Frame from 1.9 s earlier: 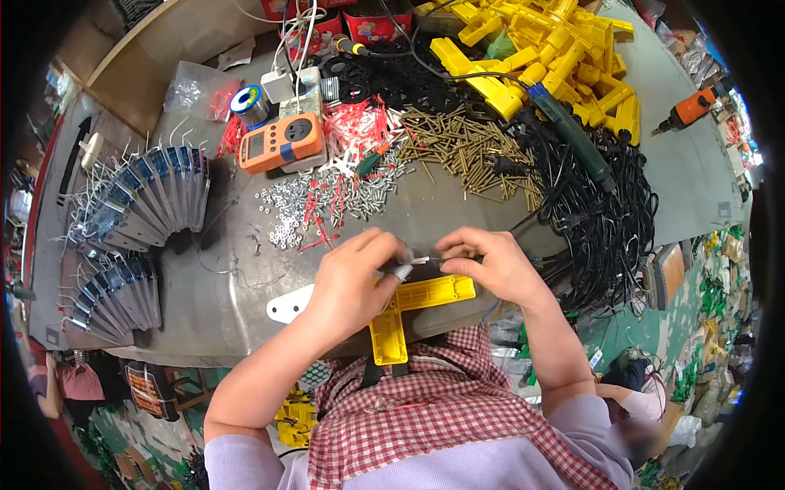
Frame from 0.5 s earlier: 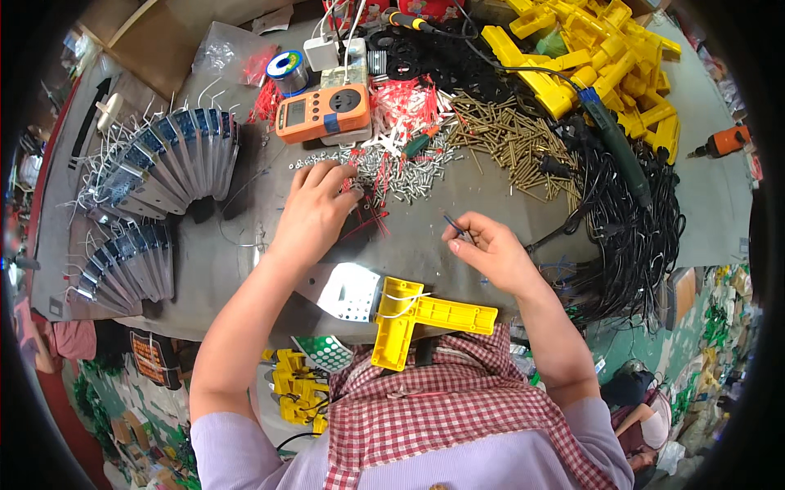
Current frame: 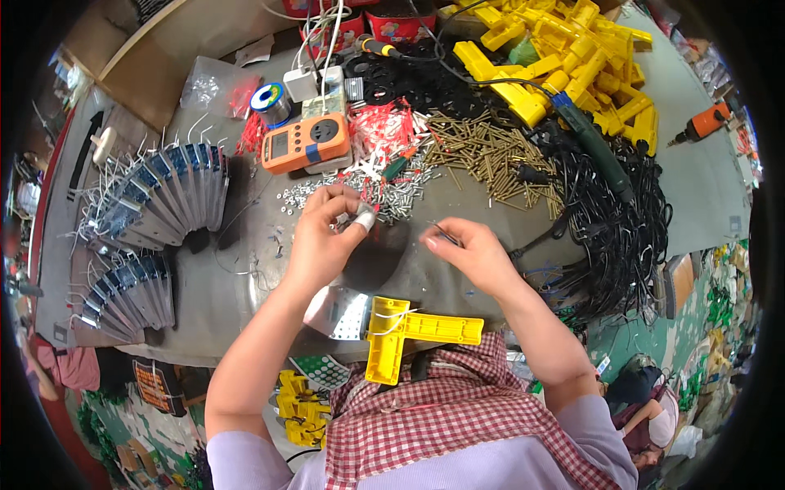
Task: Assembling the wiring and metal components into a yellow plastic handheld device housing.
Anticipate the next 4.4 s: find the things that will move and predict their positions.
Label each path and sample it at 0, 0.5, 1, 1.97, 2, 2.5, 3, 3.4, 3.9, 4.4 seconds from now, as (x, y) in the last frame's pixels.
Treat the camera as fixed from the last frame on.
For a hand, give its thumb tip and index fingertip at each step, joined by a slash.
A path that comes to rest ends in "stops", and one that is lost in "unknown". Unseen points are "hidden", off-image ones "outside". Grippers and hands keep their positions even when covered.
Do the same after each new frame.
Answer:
black power cord: (535, 243) (521, 231) (524, 231) (524, 247) (525, 246) (514, 245) (510, 249) (513, 250) (501, 254) (490, 253)
short red wire: (372, 208) (401, 231) (418, 235) (390, 257) (390, 257) (412, 230) (411, 256) (401, 315) (396, 286) hidden
left hand: (363, 231)/(360, 217) (383, 230)/(392, 211) (411, 242)/(412, 237) (369, 248)/(375, 223) (375, 244)/(384, 217) (410, 239)/(414, 216) (394, 258)/(387, 238) (393, 294)/(405, 275) (381, 299)/(374, 285) (390, 306)/(388, 290)
right hand: (426, 244)/(427, 239) (422, 232)/(422, 224) (431, 237)/(431, 230) (441, 251)/(440, 243) (441, 250)/(440, 242) (418, 264)/(422, 250) (416, 276)/(419, 268) (427, 281)/(424, 271) (415, 289)/(417, 283) (410, 296)/(411, 283)

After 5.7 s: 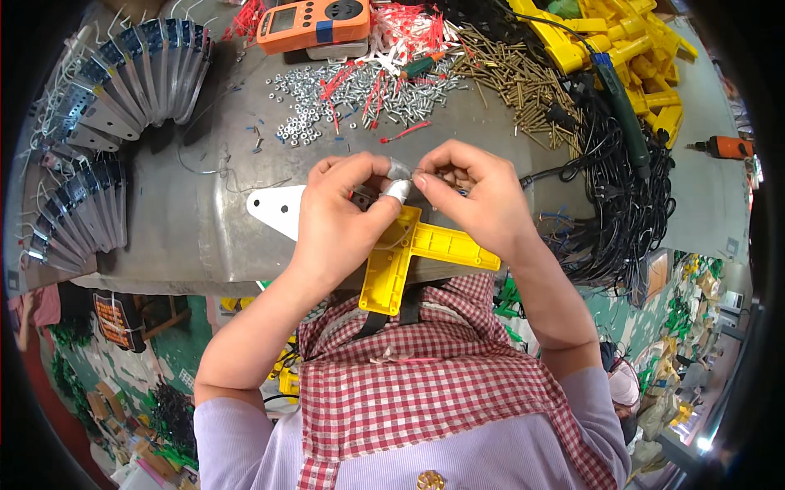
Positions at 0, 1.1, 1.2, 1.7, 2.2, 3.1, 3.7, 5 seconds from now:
yellow T-shaped housing half: (402, 247) (402, 247) (402, 247) (402, 247) (402, 247) (415, 230) stops
perforated triangular metal plate: (277, 209) (277, 209) (277, 209) (277, 209) (277, 209) (296, 202) (337, 212) (337, 212)
left hand: (389, 198)/(387, 179) (391, 196)/(390, 137) (392, 188)/(380, 125) (392, 191)/(366, 129) (358, 224)/(378, 207) (400, 240)/(406, 219) (397, 225)/(394, 209) (398, 206)/(420, 147)
right hand: (424, 184)/(422, 171) (417, 189)/(410, 190) (418, 181)/(414, 181) (417, 186)/(417, 175) (456, 192)/(465, 168) (432, 225)/(436, 217) (459, 163)/(446, 153) (440, 193)/(435, 175)

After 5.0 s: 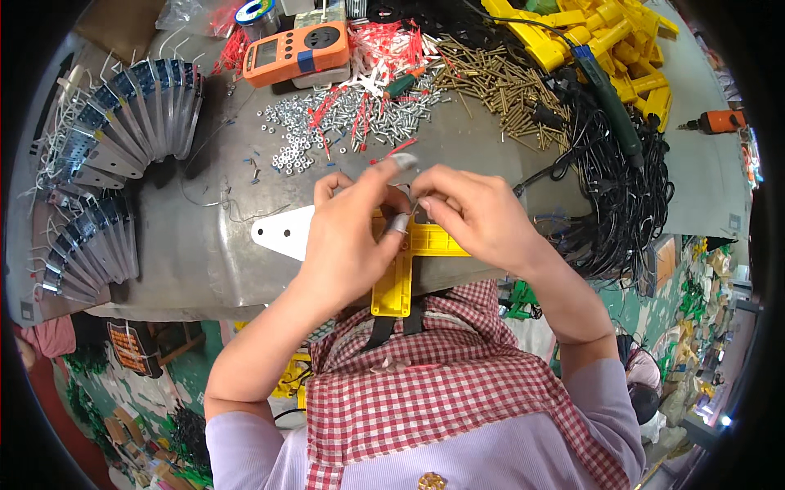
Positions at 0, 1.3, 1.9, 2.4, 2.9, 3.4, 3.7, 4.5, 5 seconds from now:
yellow and black soldering iron: hidden outside outside outside outside outside outside outside (504, 34)
thin solder wire: (186, 196) hidden hidden hidden hidden (290, 228) (240, 218) (250, 196) (258, 179)
left hand: (391, 225)/(405, 168) (365, 226)/(356, 190) (233, 231)/(247, 211) (199, 191)/(207, 173) (229, 221)/(237, 200) (261, 244)/(268, 227) (320, 235)/(319, 220) (357, 212)/(353, 193) (362, 222)/(356, 200)
right hand: (429, 209)/(422, 192) (401, 234)/(404, 209) (465, 287)/(461, 218) (392, 366)/(355, 327) (360, 321)/(358, 326) (418, 335)/(405, 296) (418, 332)/(414, 310) outside (533, 1)/(512, 7)

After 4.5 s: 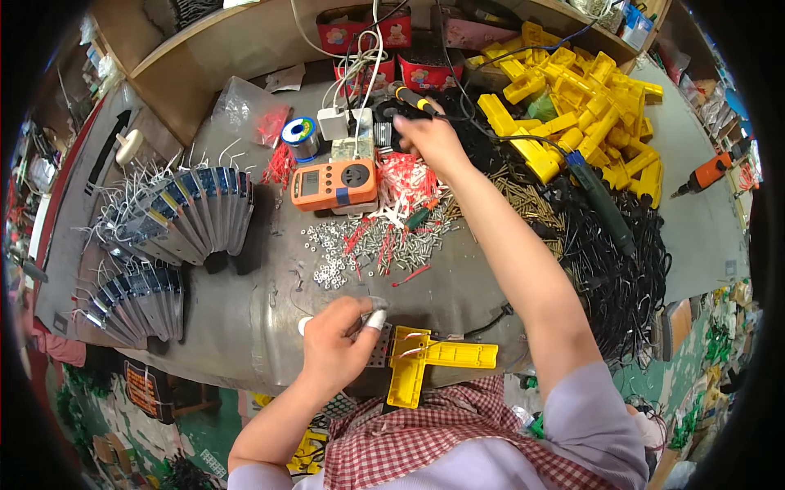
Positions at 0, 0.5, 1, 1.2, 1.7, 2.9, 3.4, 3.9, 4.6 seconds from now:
perforated triangular metal plate: (374, 344) (374, 344) (374, 344) (374, 344) (374, 344) (374, 344) (374, 344) (317, 336) (314, 344)
black power cord: (505, 310) (505, 310) (505, 310) (505, 310) (505, 310) (505, 310) (505, 310) (505, 310) (521, 283)
yellow and black soldering iron: (415, 100) (481, 181) (465, 227) (461, 229) (459, 230) (452, 248) (458, 238) (454, 113) hidden
thin solder wire: (294, 304) (300, 292) (301, 299) (299, 299) (301, 299) (307, 305) (305, 307) (250, 294) (250, 294)
left hand: (374, 321)/(372, 308) (379, 329)/(374, 313) (381, 338)/(377, 324) (380, 336)/(376, 323) (384, 337)/(381, 321) (395, 351)/(392, 336) (389, 346)/(388, 331) (369, 382)/(375, 318) (445, 348)/(446, 315)
right hand: (393, 130)/(411, 111) (506, 138)/(492, 143) (472, 191)/(463, 202) (467, 191)/(460, 202) (464, 190)/(455, 200) (455, 205)/(446, 214) (461, 198)/(457, 212) (445, 119)/(452, 105) (469, 329)/(467, 314)

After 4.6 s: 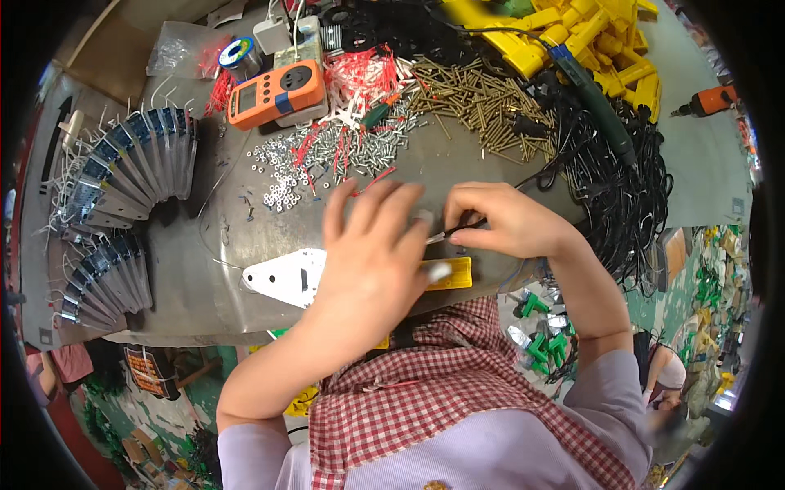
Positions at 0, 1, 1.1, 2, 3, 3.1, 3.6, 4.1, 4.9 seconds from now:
yellow T-shaped housing half: (442, 274) (377, 285) (380, 284) (385, 278) (383, 279) (383, 280) (384, 275) (389, 275) (386, 269)
black power cord: (515, 189) (477, 205) (480, 208) (486, 210) (480, 206) (483, 205) (494, 196) stops
green and orange screwdriver: (377, 115) (377, 115) (377, 115) (377, 115) (377, 115) (377, 115) (377, 115) (426, 126) (408, 220)
left hand: (428, 270)/(425, 228) (359, 276)/(368, 253) (361, 274)/(369, 252) (379, 286)/(374, 277) (377, 288)/(371, 274) (378, 292)/(374, 272) (368, 293)/(373, 283) (364, 269)/(367, 245) (380, 311)/(386, 280)
right hand: (456, 245)/(452, 227) (408, 251)/(405, 240) (404, 254)/(401, 243) (415, 265)/(417, 255) (414, 272)/(415, 262) (410, 275)/(410, 262) (391, 144)/(388, 132) (418, 145)/(399, 119) (396, 177)/(393, 243)

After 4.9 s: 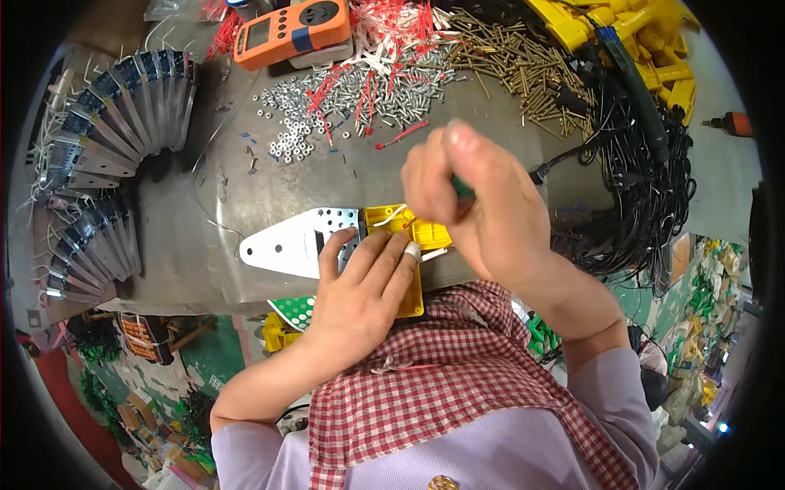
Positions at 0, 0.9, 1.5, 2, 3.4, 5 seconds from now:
yellow T-shaped housing half: (407, 238) (513, 206) (443, 232) (422, 232) (399, 228) (413, 231)
perforated triangular metal plate: (300, 244) (285, 240) (305, 244) (292, 247) (293, 244) (303, 243)
black power cord: (541, 173) (541, 173) (541, 173) (557, 186) (549, 175) (549, 175)
green and orange screwdriver: (460, 186) (491, 42) outside stops
left hand: (397, 285)/(407, 250) (487, 239)/(489, 199) (440, 275)/(438, 219) (420, 270)/(457, 243) (382, 310)/(386, 260) (406, 319)/(402, 256)
right hand: (459, 131)/(439, 214) (368, 264)/(359, 247) (534, 163)/(536, 117) (504, 236)/(507, 220) (479, 64)/(466, 54) (533, 198)/(517, 145)

